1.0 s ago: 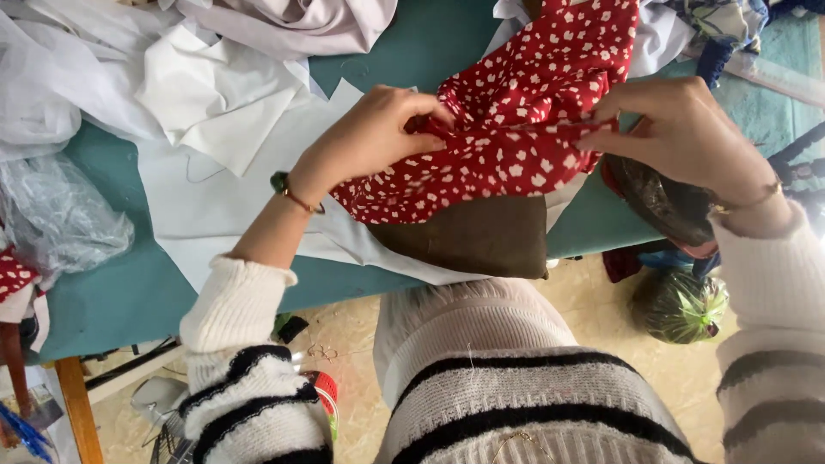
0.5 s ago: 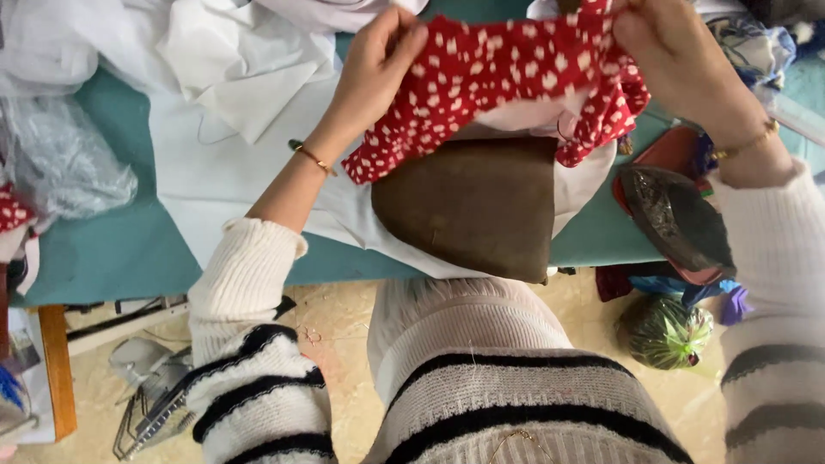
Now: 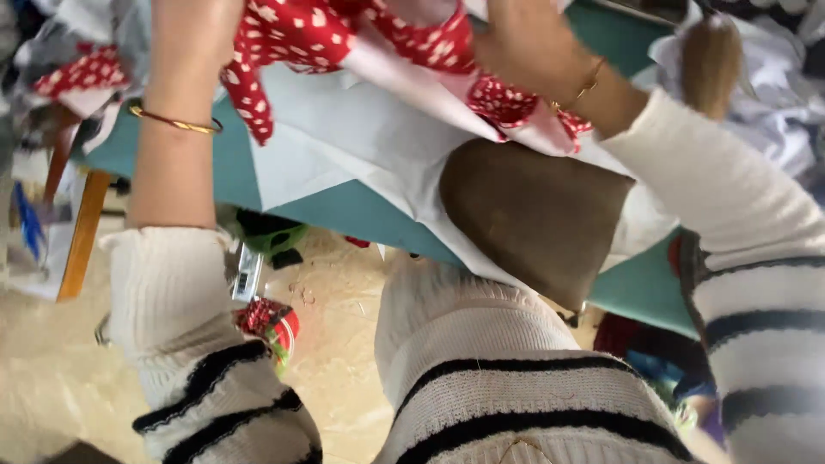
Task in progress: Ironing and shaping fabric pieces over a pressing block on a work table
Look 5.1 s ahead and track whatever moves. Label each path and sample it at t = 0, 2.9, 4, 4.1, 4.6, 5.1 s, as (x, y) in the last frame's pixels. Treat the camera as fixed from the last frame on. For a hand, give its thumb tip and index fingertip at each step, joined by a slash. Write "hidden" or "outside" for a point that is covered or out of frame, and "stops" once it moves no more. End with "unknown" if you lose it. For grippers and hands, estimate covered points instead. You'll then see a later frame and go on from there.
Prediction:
red floral garment with white lining: (387, 58) (445, 72) (506, 146) (507, 145) (525, 162) (528, 156)
brown pressing block: (539, 219) (539, 219) (555, 253) (561, 247) (576, 250) (576, 250)
left hand: outside/(355, 10) (357, 143)/(363, 139) (525, 182)/(526, 173) (535, 180)/(531, 175) (547, 203)/(532, 188) (549, 228)/(537, 202)

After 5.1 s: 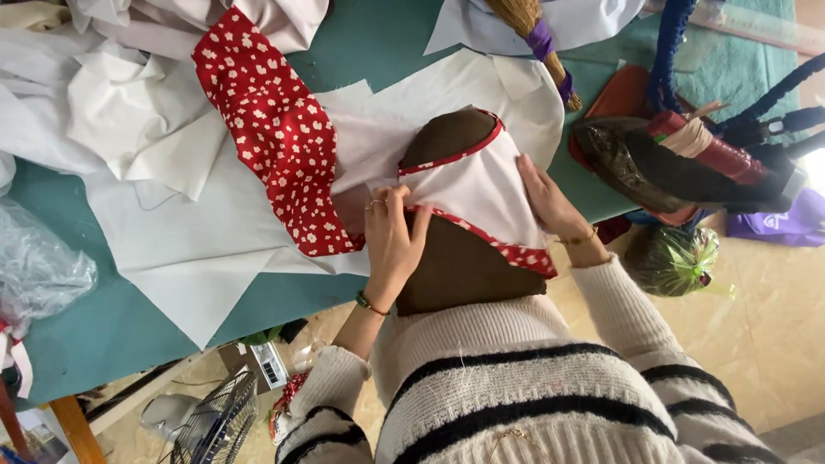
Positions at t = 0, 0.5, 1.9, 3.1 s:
black steam iron with red handle: (681, 165) (681, 165) (681, 165) (540, 147)
left hand: (432, 209)/(408, 192) (418, 192)/(422, 183) (404, 162)/(394, 164) (452, 208)/(388, 161)
right hand: (501, 149)/(485, 160) (512, 251)/(512, 224) (453, 248)/(440, 198) (524, 120)/(533, 93)

